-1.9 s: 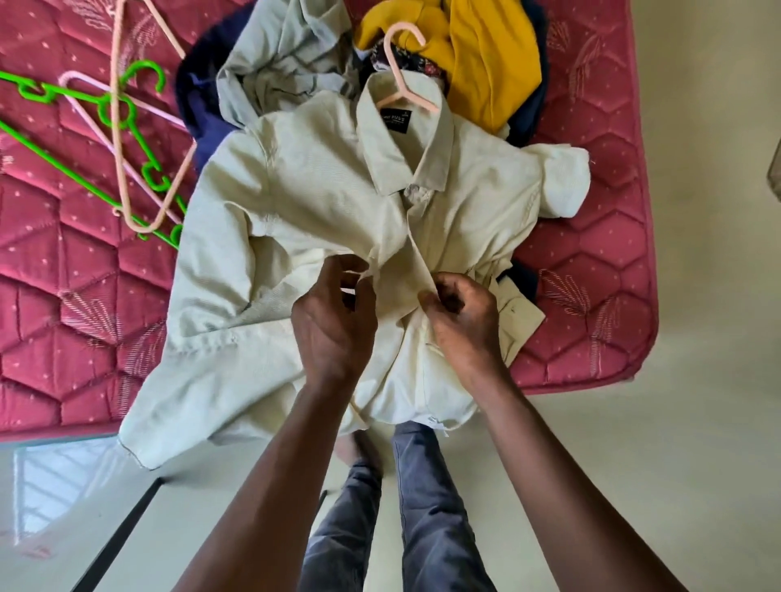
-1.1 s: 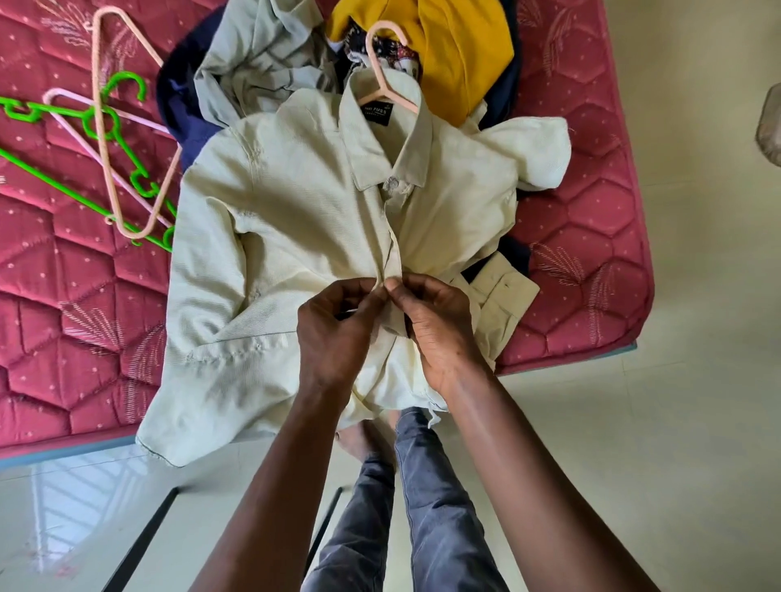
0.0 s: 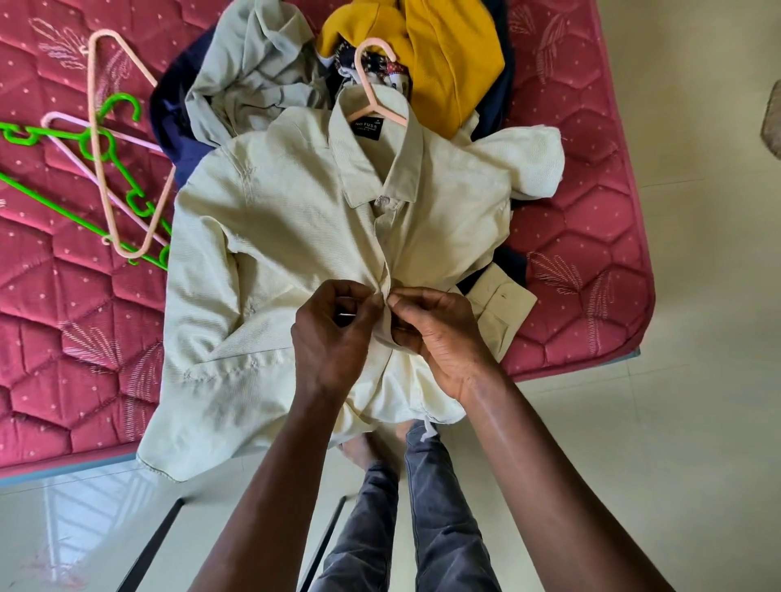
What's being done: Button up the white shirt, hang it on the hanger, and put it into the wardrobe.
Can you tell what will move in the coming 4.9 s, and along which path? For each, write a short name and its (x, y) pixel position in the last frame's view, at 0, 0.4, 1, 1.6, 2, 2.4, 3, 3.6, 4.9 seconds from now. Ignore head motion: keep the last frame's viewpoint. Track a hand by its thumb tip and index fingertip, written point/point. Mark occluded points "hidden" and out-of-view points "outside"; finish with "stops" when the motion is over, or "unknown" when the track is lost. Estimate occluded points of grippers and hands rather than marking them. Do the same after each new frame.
off-white button-up shirt: (354, 262) (355, 263) (352, 260) (358, 203) (359, 213) (380, 218) (392, 214) (363, 180) (363, 187)
left hand: (376, 294)/(371, 298) (375, 294)/(376, 295) (376, 292)/(373, 297) (331, 193)/(329, 185) (332, 223)/(336, 201) (368, 190)/(360, 197) (370, 180)/(364, 189) (385, 204)/(389, 199) (400, 212)/(400, 213)
right hand: (390, 302)/(385, 296) (385, 301)/(386, 297) (371, 206)/(390, 245) outside/(391, 22) (387, 173)/(400, 144) (381, 155)/(380, 155) (395, 180)/(398, 182) (397, 207)/(396, 203) (400, 218)/(403, 224)

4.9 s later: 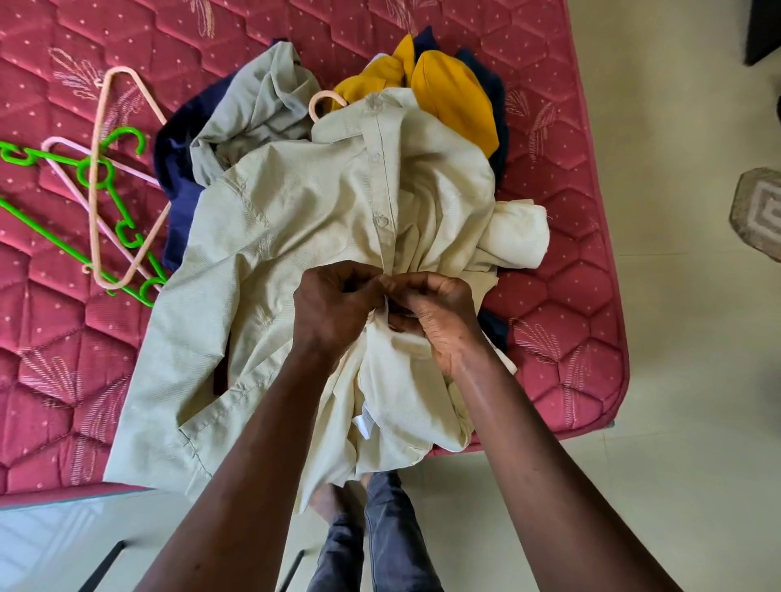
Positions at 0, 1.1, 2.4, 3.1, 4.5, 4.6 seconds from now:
off-white button-up shirt: (354, 250) (342, 248) (350, 283) (333, 298) stops
left hand: (387, 279)/(387, 279) (372, 273)/(367, 282) (333, 333)/(331, 325) (344, 381)/(336, 365) (334, 380)/(334, 371) (333, 379)/(333, 372)
right hand: (386, 283)/(390, 287) (382, 272)/(376, 273) (429, 324)/(432, 333) (354, 384)/(361, 382) (347, 387)/(349, 378) (346, 388)/(348, 378)

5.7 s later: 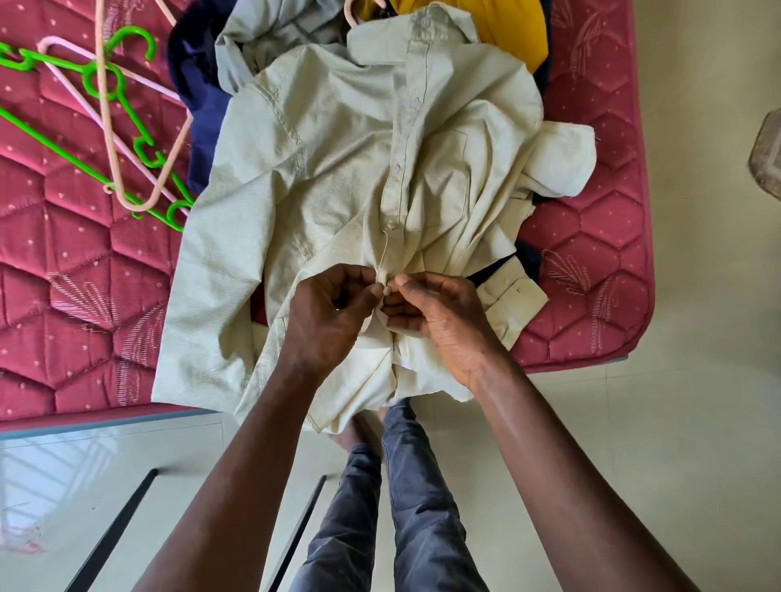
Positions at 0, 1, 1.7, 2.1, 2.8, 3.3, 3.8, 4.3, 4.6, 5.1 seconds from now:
off-white button-up shirt: (372, 214) (362, 215) (391, 217) (396, 228) (402, 230) (406, 228) (401, 234) (385, 231) (387, 236) (389, 241)
left hand: (377, 289)/(376, 283) (315, 286)/(316, 281) (400, 332)/(392, 327) (428, 349)/(424, 343) (432, 351)/(430, 347) (428, 344)/(426, 345) (407, 361)/(401, 365) (305, 354)/(325, 354) (370, 386)/(370, 375) (419, 403)/(414, 390)
right hand: (399, 277)/(388, 289) (408, 189)/(425, 179) (427, 337)/(428, 336) (430, 351)/(428, 345) (442, 345)/(437, 345) (443, 339)/(439, 341) (426, 272)/(427, 280) (447, 345)/(449, 340) (427, 382)/(425, 383) (430, 400)/(427, 392)

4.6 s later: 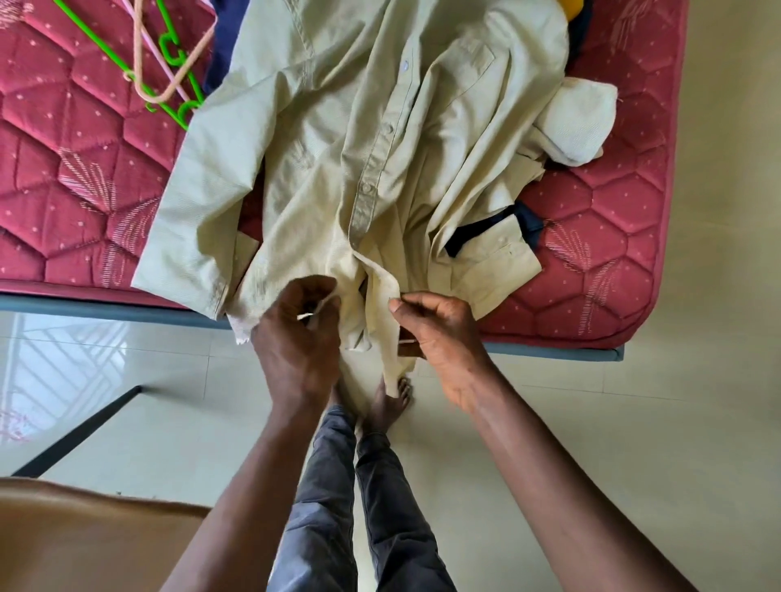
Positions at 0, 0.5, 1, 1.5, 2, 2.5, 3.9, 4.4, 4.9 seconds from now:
off-white button-up shirt: (372, 140) (374, 148) (373, 150) (376, 148) (380, 152) (365, 127) (416, 137) outside hidden
left hand: (332, 296)/(334, 283) (379, 324)/(377, 310) (374, 310)/(375, 302) (378, 307)/(373, 307) (383, 304)/(384, 309) (341, 246)/(327, 243) (408, 20)/(410, 31) unknown
right hand: (390, 304)/(389, 306) (391, 325)/(390, 317) (385, 319)/(386, 314) (395, 319)/(388, 311) (393, 310)/(392, 308) (402, 256)/(393, 255) (431, 2)/outside unknown

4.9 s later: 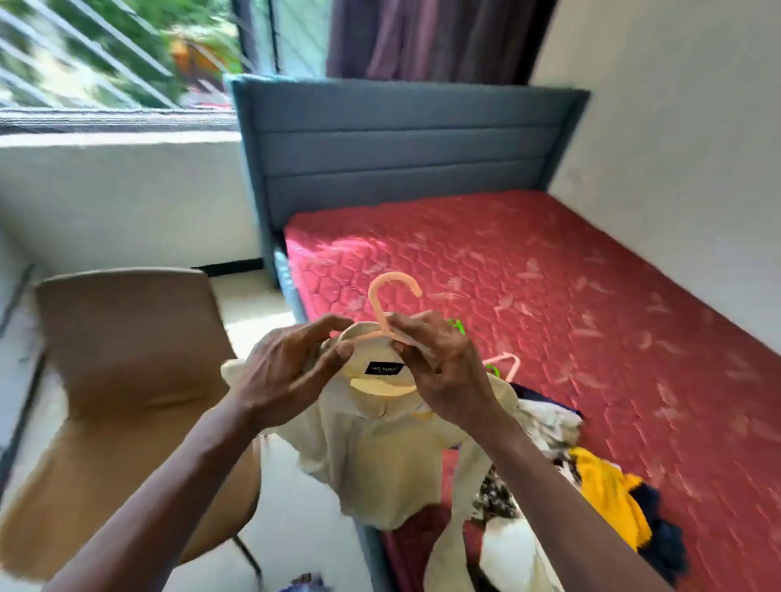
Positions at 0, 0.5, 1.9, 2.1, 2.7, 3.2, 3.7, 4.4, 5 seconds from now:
off-white button-up shirt: (384, 446) outside hidden hidden hidden hidden hidden hidden hidden
peach plastic hanger: (384, 331) outside hidden hidden hidden hidden hidden hidden hidden
left hand: (350, 342)/(358, 327) outside unknown
right hand: (397, 340)/(388, 309) outside unknown

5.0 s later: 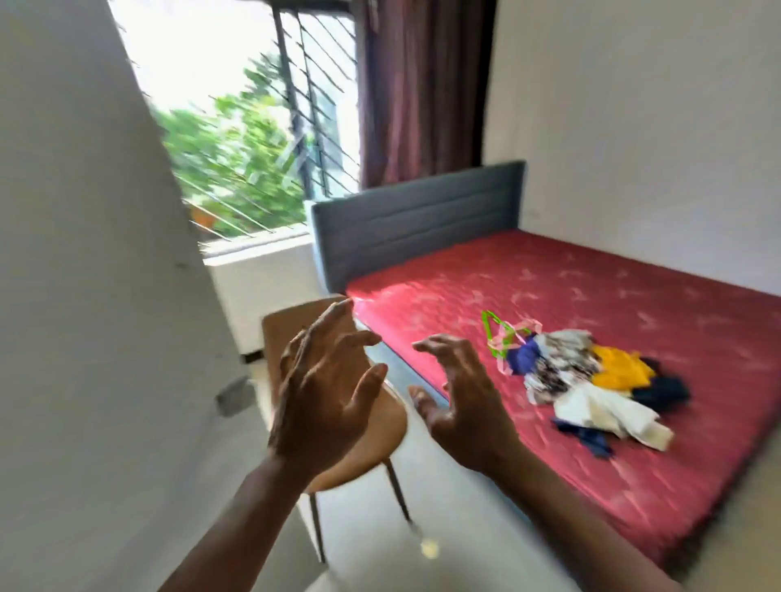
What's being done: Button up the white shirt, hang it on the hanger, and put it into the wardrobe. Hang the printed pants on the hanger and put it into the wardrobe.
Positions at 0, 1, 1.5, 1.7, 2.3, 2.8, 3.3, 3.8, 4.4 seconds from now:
elephant-print pants: (558, 376) (558, 376) (558, 376) (558, 376) (578, 356) (581, 290) (631, 270) (600, 270) (549, 296)
left hand: (379, 366)/(378, 340) (548, 415)/(541, 407) (551, 375)/(546, 376) (554, 366)/(544, 371) (569, 365)/(567, 365) (583, 287)/(592, 279) (593, 294)/(584, 297) (624, 216)/(630, 216) (562, 268)/(566, 256)
right hand: (417, 391)/(416, 348) (578, 452)/(592, 440) (586, 396)/(599, 392) (585, 394)/(599, 387) (577, 365)/(592, 366) (616, 272)/(596, 278) (657, 208)/(648, 223) (599, 277)/(600, 277) (583, 304)/(576, 287)

